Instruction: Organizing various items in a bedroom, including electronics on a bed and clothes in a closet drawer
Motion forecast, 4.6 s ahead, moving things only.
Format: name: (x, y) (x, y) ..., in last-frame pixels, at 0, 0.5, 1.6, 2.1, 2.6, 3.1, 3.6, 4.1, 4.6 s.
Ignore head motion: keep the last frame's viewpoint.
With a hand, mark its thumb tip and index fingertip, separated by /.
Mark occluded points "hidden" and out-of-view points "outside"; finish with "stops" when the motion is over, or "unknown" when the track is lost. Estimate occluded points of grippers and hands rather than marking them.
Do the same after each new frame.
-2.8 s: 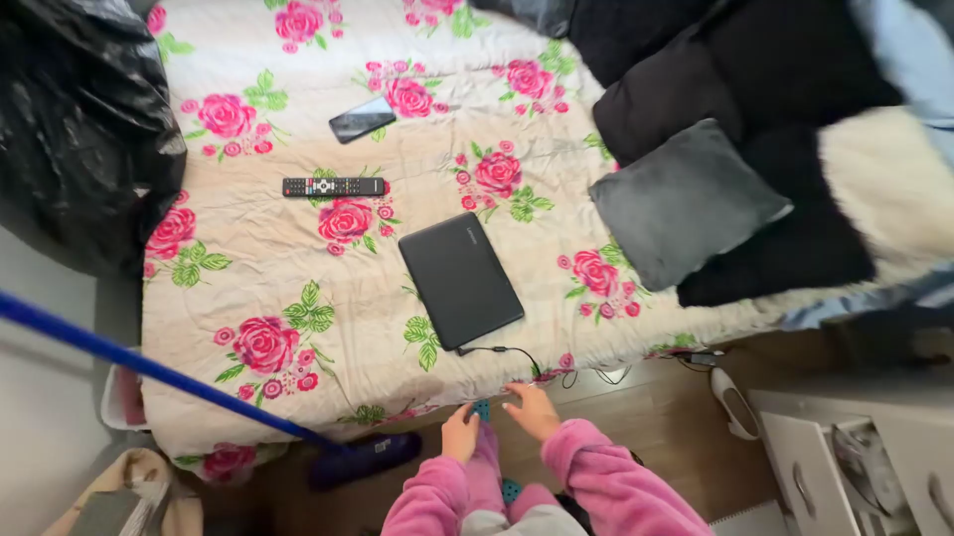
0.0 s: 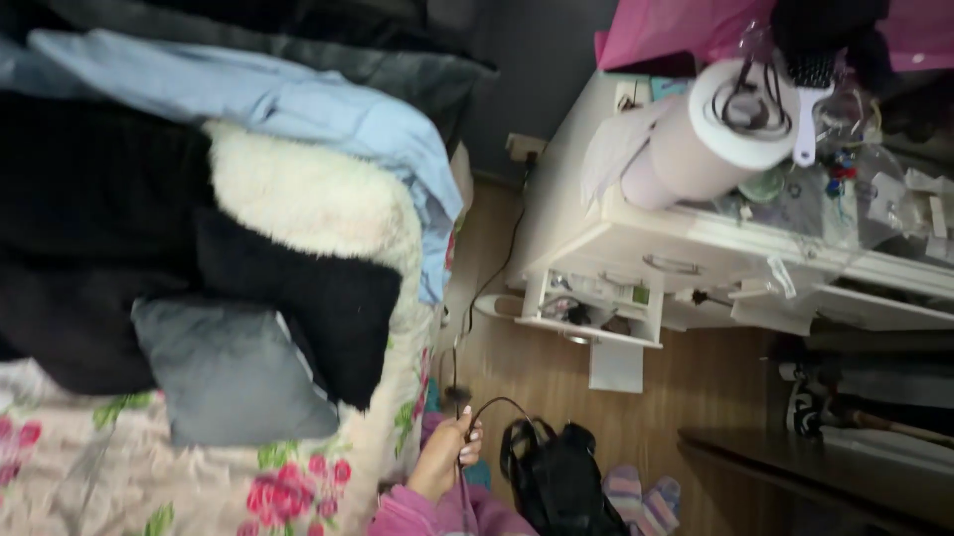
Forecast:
black laptop charger with cord: (465, 409) (513, 407) (519, 248) (530, 306) (397, 365) outside outside outside outside
left hand: (473, 406)/(481, 427) (505, 380)/(502, 396) (508, 267)/(509, 266) (510, 299)/(505, 312) (267, 439)/(300, 450) outside outside outside unknown

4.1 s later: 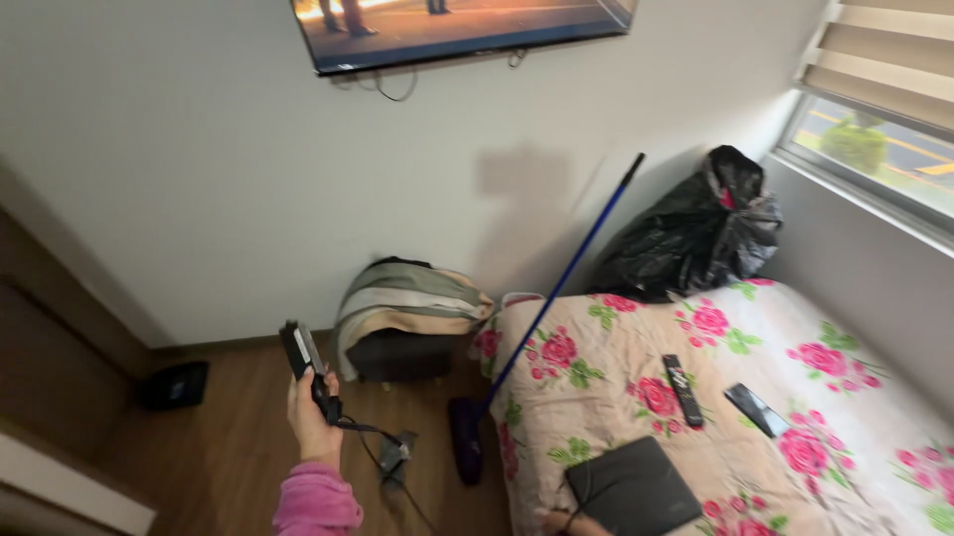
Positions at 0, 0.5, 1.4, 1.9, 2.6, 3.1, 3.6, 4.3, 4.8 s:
black laptop charger with cord: (316, 380) (348, 341) (503, 367) (562, 276) (471, 417) (367, 461) (435, 529) (428, 433) (417, 390)
left hand: (312, 370)/(309, 364) (369, 372)/(317, 335) (460, 463)/(451, 442) unknown

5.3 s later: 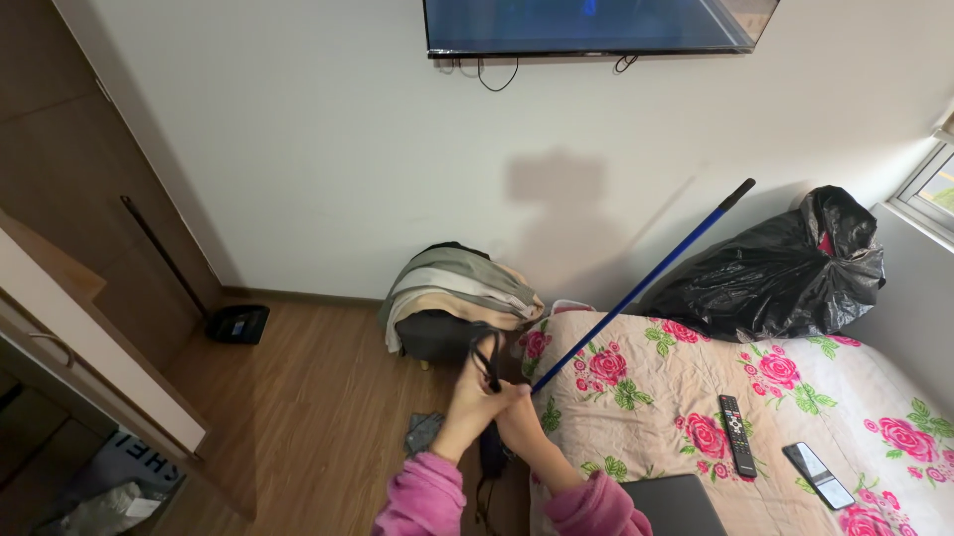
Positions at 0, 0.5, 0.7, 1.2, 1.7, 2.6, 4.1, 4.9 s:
black laptop charger with cord: (487, 387) (443, 388) (432, 398) (523, 419) (486, 445) (481, 405) (530, 446) (487, 438)
left hand: (525, 386)/(497, 332) (407, 320)/(409, 355) (416, 306)/(404, 346) (562, 420)/(553, 431) (506, 403)/(475, 433) (486, 383)/(491, 416) (547, 475)/(523, 473) (496, 427)/(506, 429)
right hand: (484, 392)/(494, 401) (508, 453)/(514, 441) (576, 427)/(570, 443) (549, 363)/(563, 383) (566, 380)/(571, 406) (501, 432)/(513, 456) (576, 395)/(561, 426) (575, 439)/(575, 443)

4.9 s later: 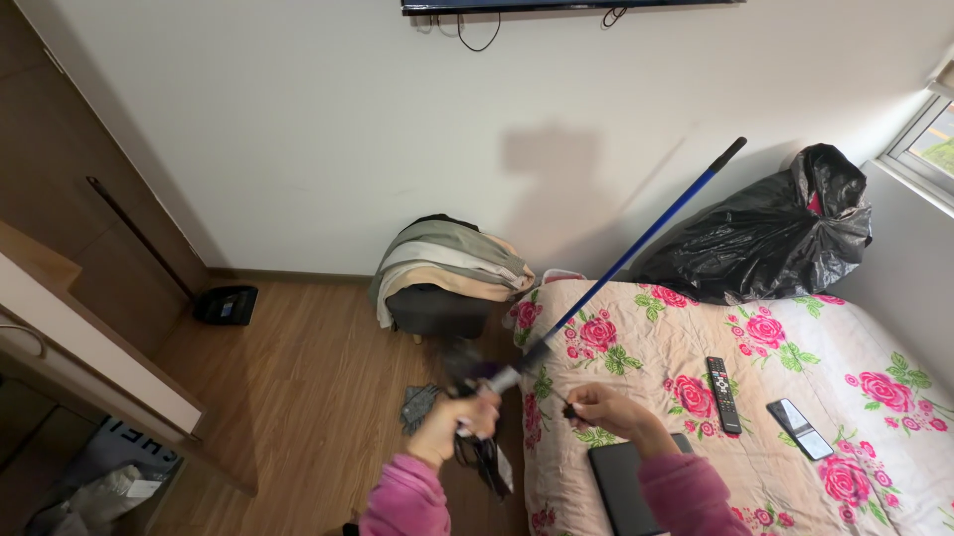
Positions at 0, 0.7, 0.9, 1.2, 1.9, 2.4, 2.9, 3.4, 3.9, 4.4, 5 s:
black laptop charger with cord: (480, 417) (473, 391) (482, 395) (444, 386) (471, 389) (504, 400) (500, 392) (496, 388) (485, 397) (476, 399) (502, 406)
left hand: (488, 406)/(499, 407) (500, 374)/(493, 383) (501, 373)/(492, 405) (441, 349)/(459, 381) (502, 381)/(485, 402) (540, 414)/(523, 413) (526, 395)/(517, 416) (517, 399)/(511, 415) (503, 381)/(499, 412) (500, 381)/(489, 414) (533, 414)/(504, 420)
right hand: (569, 413)/(569, 418) (520, 402)/(511, 416) (503, 420)/(493, 415) (516, 419)/(524, 438) (572, 337)/(561, 345) (544, 345)/(537, 339) (537, 347)/(535, 329) (529, 390)/(526, 386) (518, 416)/(518, 409) (506, 408)/(530, 426) (581, 344)/(558, 337)

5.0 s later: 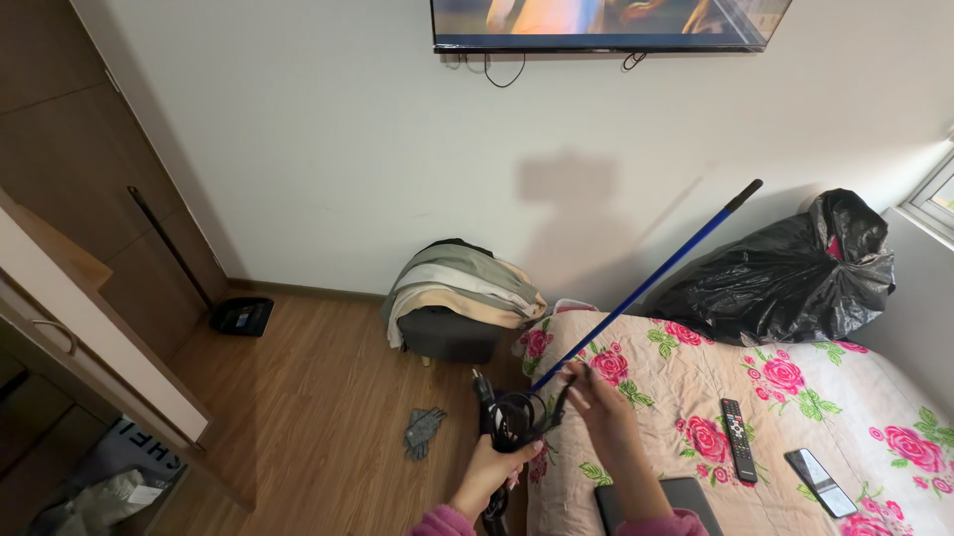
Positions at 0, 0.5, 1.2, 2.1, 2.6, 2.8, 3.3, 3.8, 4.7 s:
black laptop charger with cord: (510, 432) (505, 423) (507, 416) (487, 437) (494, 439) (510, 451) (515, 437) (536, 448) (543, 455)
left hand: (541, 443)/(511, 447) (537, 422)/(510, 449) (523, 442)/(521, 425) (496, 406)/(480, 422) (497, 417)/(492, 409) (519, 422)/(509, 435) (535, 426)/(535, 439) (566, 462)/(556, 474) (537, 464)/(544, 460)
right hand: (593, 373)/(570, 365) (563, 411)/(556, 412) (523, 424)/(526, 437) (556, 448)/(565, 429) (542, 441)/(533, 450) (521, 440)/(519, 437) (564, 438)/(521, 498) (594, 523)/(539, 515) (545, 490)/(566, 510)

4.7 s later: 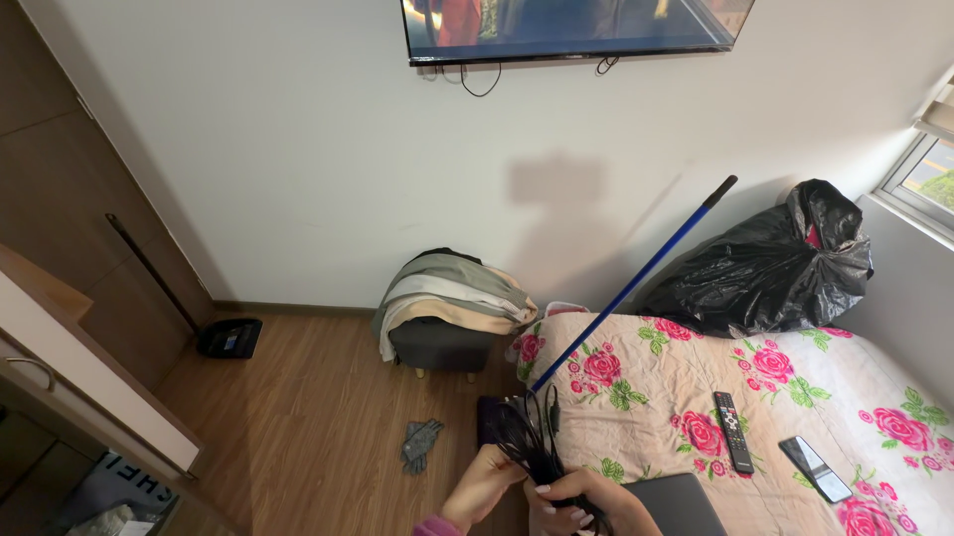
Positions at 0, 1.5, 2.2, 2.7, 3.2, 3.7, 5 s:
black laptop charger with cord: (540, 454) (508, 452) (491, 464) (481, 435) (501, 388) (507, 404) (357, 483)
left hand: (536, 465)/(542, 460) (521, 448)/(514, 492) (514, 453)/(492, 449) (492, 423)/(483, 429) (517, 364)/(508, 360) (509, 391)/(497, 385) outside/(409, 527)
right hand: (542, 488)/(564, 507) (509, 475)/(530, 495) (493, 492)/(518, 518) (500, 456)/(514, 480) (518, 387)/(516, 384) (522, 398)/(523, 402) (331, 456)/(346, 471)

